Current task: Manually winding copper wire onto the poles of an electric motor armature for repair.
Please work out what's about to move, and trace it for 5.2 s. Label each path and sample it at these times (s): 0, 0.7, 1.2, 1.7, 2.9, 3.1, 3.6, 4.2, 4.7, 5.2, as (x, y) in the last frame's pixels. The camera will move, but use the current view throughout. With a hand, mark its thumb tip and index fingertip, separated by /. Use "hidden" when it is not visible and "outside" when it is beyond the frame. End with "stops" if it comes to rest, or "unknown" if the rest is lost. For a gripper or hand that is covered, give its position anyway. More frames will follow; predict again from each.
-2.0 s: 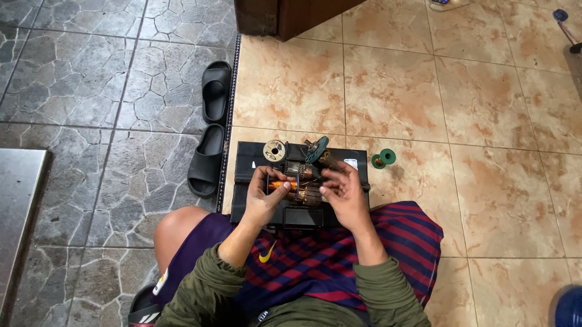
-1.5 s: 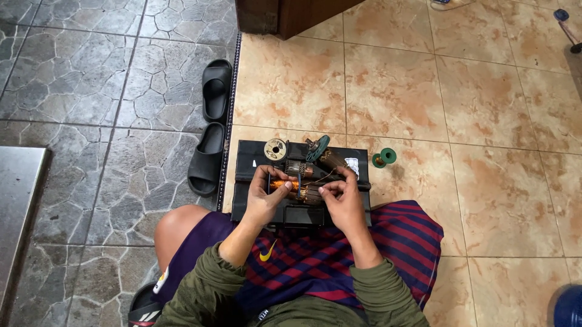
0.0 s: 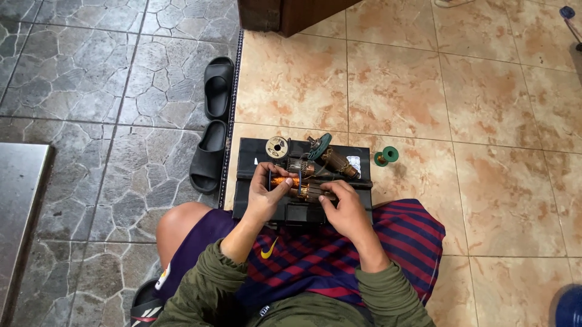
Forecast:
right hand: (321, 198)/(319, 189) (334, 181)/(330, 177) (331, 175)/(334, 171) (316, 184)/(318, 185) (321, 190)/(320, 187) (323, 189)/(324, 180) (318, 187)/(322, 182) (313, 193)/(312, 188) (315, 195)/(313, 194) (319, 190)/(325, 173)

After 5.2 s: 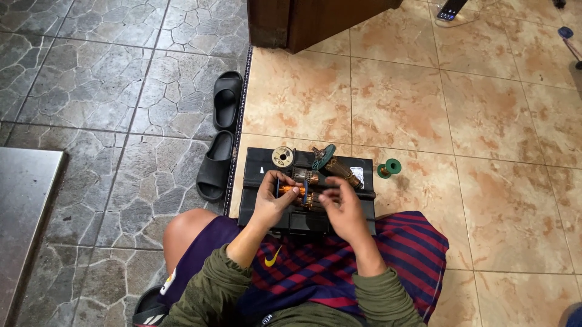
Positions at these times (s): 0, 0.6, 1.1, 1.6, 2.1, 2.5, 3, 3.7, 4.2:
right hand: (321, 200)/(327, 183) (311, 202)/(309, 191) (343, 191)/(345, 181) (316, 201)/(320, 195) (311, 200)/(308, 191) (324, 205)/(326, 198) (320, 204)/(318, 202) (314, 204)/(313, 200) (319, 205)/(317, 204)

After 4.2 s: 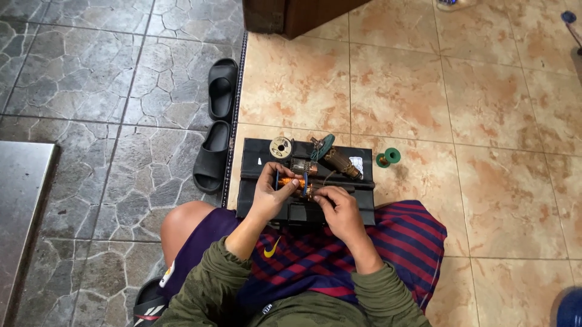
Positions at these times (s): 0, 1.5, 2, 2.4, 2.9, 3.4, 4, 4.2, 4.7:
right hand: (317, 196)/(314, 196) (337, 186)/(334, 185) (321, 172)/(317, 170) (307, 195)/(311, 186) (326, 190)/(323, 190) (341, 168)/(338, 164) (308, 195)/(309, 190) (307, 193)/(309, 191) (343, 184)/(341, 184)

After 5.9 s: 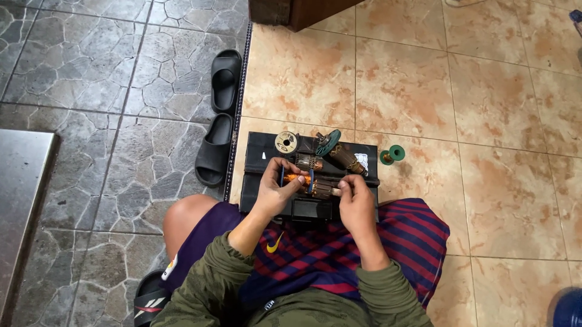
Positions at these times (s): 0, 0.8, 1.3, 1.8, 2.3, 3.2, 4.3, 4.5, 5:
blue spool of copper wire: (296, 179) (298, 187) (323, 245) (339, 274) (331, 257) (319, 258) (320, 249) (329, 268) (307, 237)
left hand: (304, 177)/(288, 170) (315, 190)/(299, 178) (333, 245)/(313, 227) (349, 281)/(333, 260) (337, 264)/(325, 250) (307, 259)/(303, 247) (319, 257)/(311, 250) (323, 267)/(317, 255) (306, 241)/(293, 237)
right hand: (344, 182)/(342, 182) (347, 175)/(336, 161) (363, 220)/(344, 228) (368, 232)/(360, 240) (362, 232)/(356, 239) (342, 265)/(337, 275) (340, 274)/(341, 281) (340, 256)/(328, 254) (315, 242)/(306, 239)

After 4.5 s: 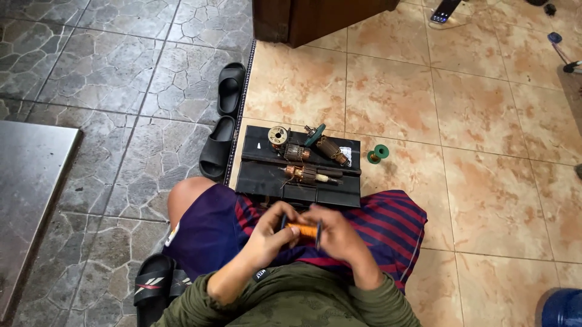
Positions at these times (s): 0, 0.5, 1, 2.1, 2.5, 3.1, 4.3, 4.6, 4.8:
blue spool of copper wire: (302, 231) (284, 202) (285, 215) (288, 209) (308, 221) (302, 219) (305, 223) (303, 214) (299, 211)
left hand: (296, 229)/(291, 219) (282, 206)/(271, 203) (295, 225)/(271, 215) (298, 217)/(274, 210) (315, 230)/(295, 218) (290, 225)/(291, 208) (305, 228)/(308, 213) (306, 218)/(310, 204) (298, 213)/(305, 202)
right hand: (314, 224)/(303, 221) (292, 210)/(284, 207) (277, 161)/(275, 160) (338, 255)/(329, 221) (345, 216)/(351, 204) (315, 232)/(320, 239) (314, 202)/(311, 203) (325, 193)/(317, 187) (330, 202)/(325, 190)

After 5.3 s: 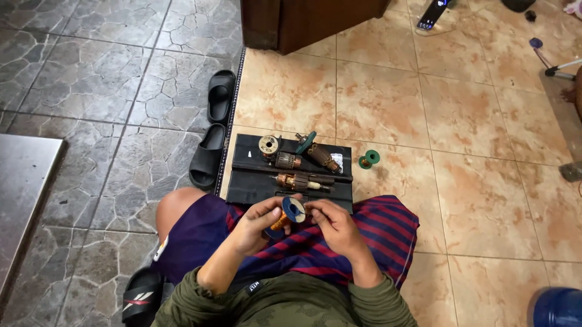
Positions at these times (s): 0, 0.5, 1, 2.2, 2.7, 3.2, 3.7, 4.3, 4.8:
blue spool of copper wire: (284, 219) (291, 214) (278, 206) (271, 210) (274, 201) (273, 204) (273, 204) (264, 202) (300, 214)
left hand: (279, 208)/(296, 199) (288, 208)/(297, 194) (273, 198)/(286, 182) (265, 200)/(280, 181) (271, 194)/(283, 177) (270, 197)/(279, 176) (269, 195)/(277, 177) (259, 195)/(265, 176) (305, 217)/(318, 198)
right hand: (313, 208)/(304, 206) (321, 203)/(317, 197) (325, 244)/(319, 250) (352, 209)/(345, 201) (344, 241)/(332, 242) (336, 220)/(331, 216) (384, 228)/(362, 232) (388, 191)/(387, 172) (333, 200)/(311, 187)

